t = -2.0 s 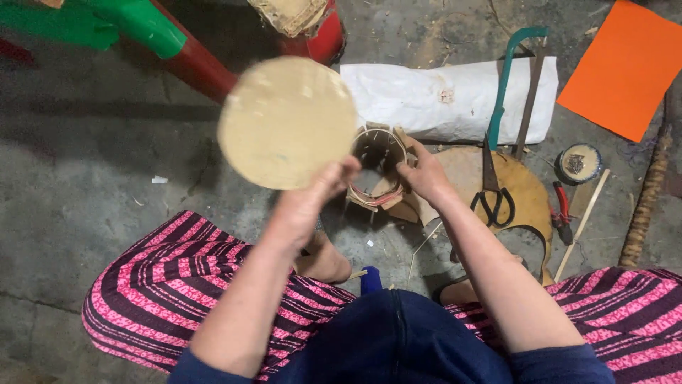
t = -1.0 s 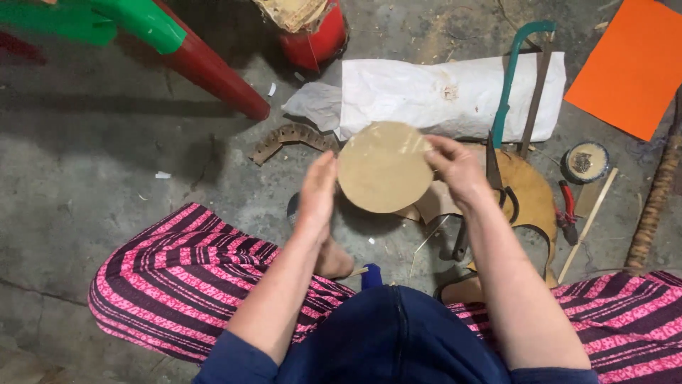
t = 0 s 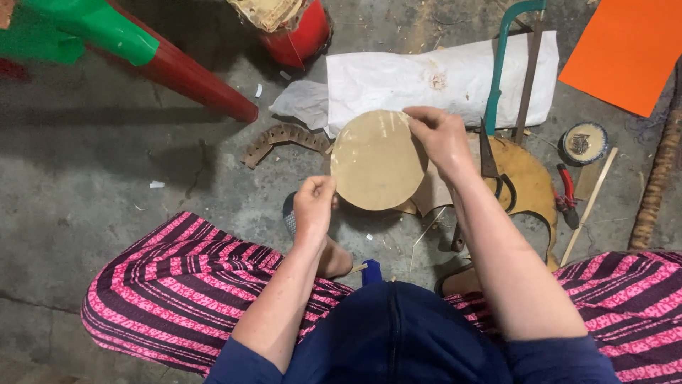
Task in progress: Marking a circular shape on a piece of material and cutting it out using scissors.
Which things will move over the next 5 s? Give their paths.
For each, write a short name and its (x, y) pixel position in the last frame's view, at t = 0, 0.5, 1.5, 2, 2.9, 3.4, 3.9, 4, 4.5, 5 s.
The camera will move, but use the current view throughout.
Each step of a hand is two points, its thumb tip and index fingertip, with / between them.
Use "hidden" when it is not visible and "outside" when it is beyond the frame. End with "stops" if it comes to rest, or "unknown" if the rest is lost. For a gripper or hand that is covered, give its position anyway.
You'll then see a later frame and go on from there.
round tan template disc: (378, 160) (375, 163) (375, 169) (372, 163) (369, 161) (369, 169) (474, 101) (516, 103) (520, 153) (464, 224)
open wooden drum shell: hidden hidden hidden hidden hidden hidden (387, 176) (382, 176) (392, 183) (397, 192)
left hand: (334, 180)/(334, 181) (337, 183)/(329, 187) (337, 170)/(334, 167) (333, 162)/(332, 162) (334, 166)/(327, 161) (323, 161)/(322, 157) (343, 159)/(321, 156) (356, 173)/(327, 159) (348, 169)/(326, 158) (317, 163)/(301, 159)
right hand: (408, 125)/(404, 112) (407, 112)/(406, 97) (413, 167)/(416, 153) (414, 159)/(414, 150) (400, 167)/(413, 151) (409, 166)/(413, 159) (517, 133)/(521, 123) (550, 135)/(551, 125) (570, 155)/(574, 147) (464, 175)/(489, 164)

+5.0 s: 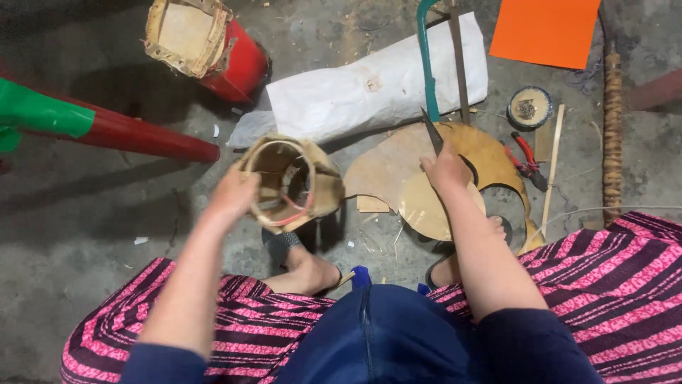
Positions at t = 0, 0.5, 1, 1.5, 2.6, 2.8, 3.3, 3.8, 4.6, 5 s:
round tan template disc: (435, 206) (440, 200) (382, 147) (397, 144) (524, 141) (547, 101) (460, 117) (439, 106) (413, 78) (414, 88)
open wooden drum shell: (290, 183) (155, 197) (176, 201) (177, 188) stops
large black scissors: (438, 145) (421, 144) (340, 105) (345, 85) (345, 85) (345, 85) hidden hidden hidden hidden
yellowish hide sheet with cutouts: (465, 158) (465, 158) (465, 158) (465, 158) (411, 144) (403, 96) (420, 9) (416, 15) outside outside
left hand: (262, 176)/(252, 176) (126, 203)/(132, 203) (155, 205)/(146, 198) (111, 207)/(100, 188) (332, 167)/(327, 106) (353, 144)/(356, 142) (389, 84)/(415, 83) (408, 101)/(413, 83) (355, 78)/(366, 59) (319, 48)/(372, 52)
right hand: (423, 159)/(446, 143) (430, 159)/(443, 152) (365, 105)/(378, 110) (389, 91)/(404, 94) (460, 73)/(465, 71) outside outside outside outside (490, 1)/outside

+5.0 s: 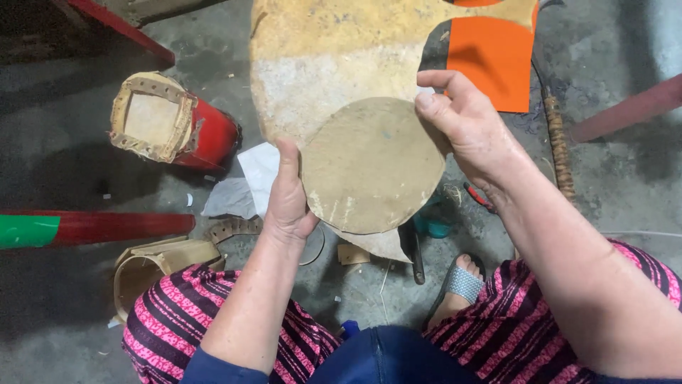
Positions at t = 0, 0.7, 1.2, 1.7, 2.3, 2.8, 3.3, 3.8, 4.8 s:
round tan template disc: (373, 165) (380, 177) (390, 164) (399, 161) (394, 171) (361, 158) (357, 156) (365, 157) (369, 156)
yellowish hide sheet with cutouts: (346, 73) (349, 90) (371, 93) (377, 92) (387, 95) (360, 81) stops
left hand: (284, 142)/(332, 133) (295, 144)/(313, 127) (296, 139)/(330, 121) (297, 140)/(332, 124) (342, 169)/(356, 144) (309, 161)/(301, 134) (311, 159)/(306, 133) (321, 174)/(320, 141) (297, 151)/(327, 136)
right hand: (424, 99)/(415, 81) (411, 115)/(411, 110) (425, 100)/(428, 99) (441, 97)/(443, 97) (405, 103)/(403, 101) (451, 90)/(425, 114) (423, 110)/(415, 121) (426, 115)/(431, 123) (429, 100)/(433, 120)

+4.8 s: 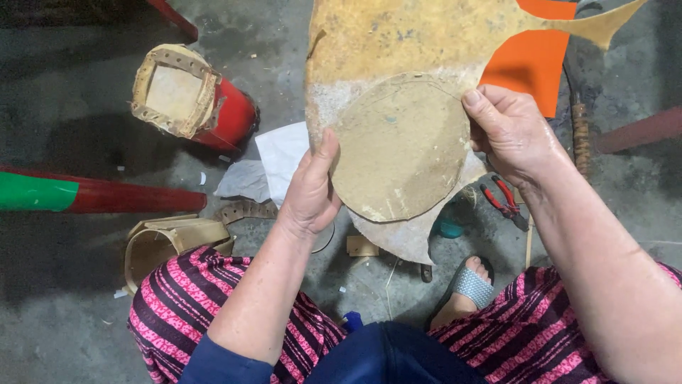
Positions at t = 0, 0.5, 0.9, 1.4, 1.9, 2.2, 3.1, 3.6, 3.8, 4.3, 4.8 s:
round tan template disc: (400, 147) (388, 140) (389, 137) (394, 133) (388, 132) (389, 130) (394, 133) (384, 134) (383, 136) (379, 136) (384, 134)
yellowish hide sheet with cutouts: (394, 70) (381, 64) (383, 62) (389, 60) (380, 59) (381, 57) (379, 59) stops
left hand: (328, 135)/(357, 123) (312, 126)/(344, 114) (305, 122)/(341, 103) (354, 151)/(356, 113) (347, 151)/(349, 123) (344, 144)/(350, 122) (351, 162)/(352, 123) (347, 165)/(345, 126) (349, 165)/(347, 128) (352, 150)/(329, 120) (301, 133)/(328, 113)
right hand: (468, 95)/(469, 116) (457, 137)/(440, 93) (459, 127)/(449, 98) (461, 121)/(454, 105) (459, 135)/(439, 93) (457, 135)/(441, 89) (459, 134)/(441, 88) (458, 138)/(433, 92) (452, 144)/(431, 91) (431, 152)/(424, 96) (437, 138)/(435, 100)

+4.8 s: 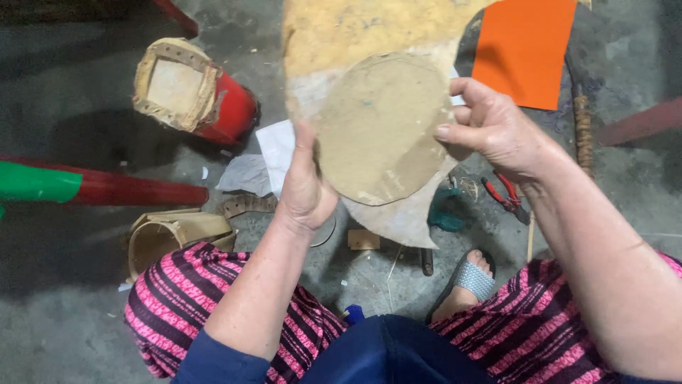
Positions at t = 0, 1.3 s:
round tan template disc: (384, 128) (177, 79)
yellowish hide sheet with cutouts: (373, 53) (48, 82)
left hand: (300, 128)/(327, 108) (181, 136)/(156, 102)
right hand: (437, 131)/(434, 93) (386, 149)/(390, 137)

